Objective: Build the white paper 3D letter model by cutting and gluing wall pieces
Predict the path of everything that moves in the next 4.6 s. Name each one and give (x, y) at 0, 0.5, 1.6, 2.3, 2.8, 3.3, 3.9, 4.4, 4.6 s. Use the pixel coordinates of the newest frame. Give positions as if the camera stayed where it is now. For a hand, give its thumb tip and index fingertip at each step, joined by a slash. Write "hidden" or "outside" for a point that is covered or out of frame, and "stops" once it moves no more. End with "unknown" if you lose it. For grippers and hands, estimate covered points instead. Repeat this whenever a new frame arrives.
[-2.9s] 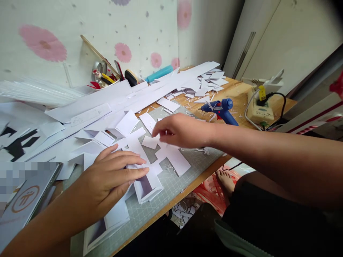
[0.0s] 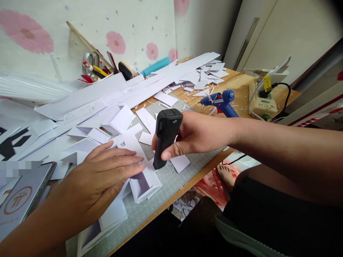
black utility knife: (165, 138) (164, 138) (170, 127) (182, 120) (175, 116) stops
white rectangular wall piece: (148, 166) (148, 166) (147, 168) (148, 166) (149, 165) (137, 152) (99, 181) (99, 191) (90, 182)
small white paper offcut: hidden hidden hidden hidden hidden (149, 141) (102, 178) (92, 202) (101, 168)
left hand: (122, 178)/(144, 171) (122, 176)/(143, 169) (126, 176)/(143, 172) (126, 174)/(143, 169) (125, 174)/(141, 169) (119, 163)/(123, 147) (82, 192)/(102, 178) (60, 221)/(87, 191) (37, 208)/(82, 177)
right hand: (161, 161)/(159, 155) (160, 162)/(159, 157) (161, 162)/(165, 160) (178, 118)/(167, 117) (158, 157)/(142, 156) (135, 152)/(142, 145) (71, 189)/(113, 174) unknown

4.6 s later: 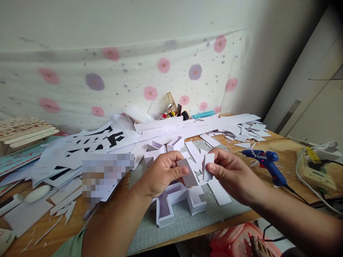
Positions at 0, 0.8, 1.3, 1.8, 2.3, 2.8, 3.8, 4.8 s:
blue hot glue gun: (265, 160) (265, 160) (267, 149) (259, 165) (255, 167) (254, 171) (272, 159) (244, 180)
white rectangular wall piece: (187, 173) (184, 154) (187, 156) (191, 159) (191, 161) (190, 159) (191, 164) (199, 182)
left hand: (194, 170)/(187, 168) (182, 152)/(176, 152) (184, 156)/(178, 155) (189, 159)/(183, 157) (190, 161)/(184, 158) (188, 160)/(182, 157) (186, 161)/(181, 159) (190, 174)/(192, 176)
right hand: (207, 166)/(213, 171) (273, 173)/(288, 181) (265, 162)/(266, 162) (252, 188)/(251, 186) (249, 187)/(257, 188) (251, 192)/(250, 189) (254, 178)/(250, 175) (253, 202)/(256, 201)

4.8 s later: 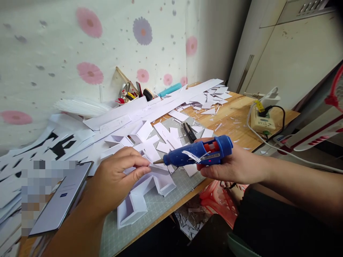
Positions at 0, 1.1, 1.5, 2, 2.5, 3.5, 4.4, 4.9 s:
blue hot glue gun: (199, 153) (198, 156) (200, 156) (203, 156) (209, 131) (228, 120) stops
white rectangular wall piece: (158, 169) (156, 170) (153, 169) (150, 166) (151, 161) (151, 168) hidden hidden
left hand: (146, 165)/(149, 166) (145, 164)/(147, 166) (143, 163)/(143, 165) (138, 161)/(140, 165) (138, 160)/(140, 162) (144, 162)/(151, 164) (159, 170)/(170, 175) (164, 173)/(173, 176)
right hand: (206, 174)/(208, 172) (205, 177)/(206, 167) (206, 177)/(208, 170) (208, 175)/(205, 168) (210, 144)/(209, 140) (232, 108)/(236, 94) unknown

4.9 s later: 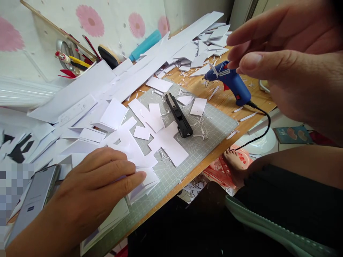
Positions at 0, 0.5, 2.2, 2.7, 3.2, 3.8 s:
left hand: (131, 181)/(146, 180) (133, 188)/(146, 183) (103, 200)/(121, 188) outside/(12, 218) (23, 196)/(45, 174) (11, 225)/(36, 202)

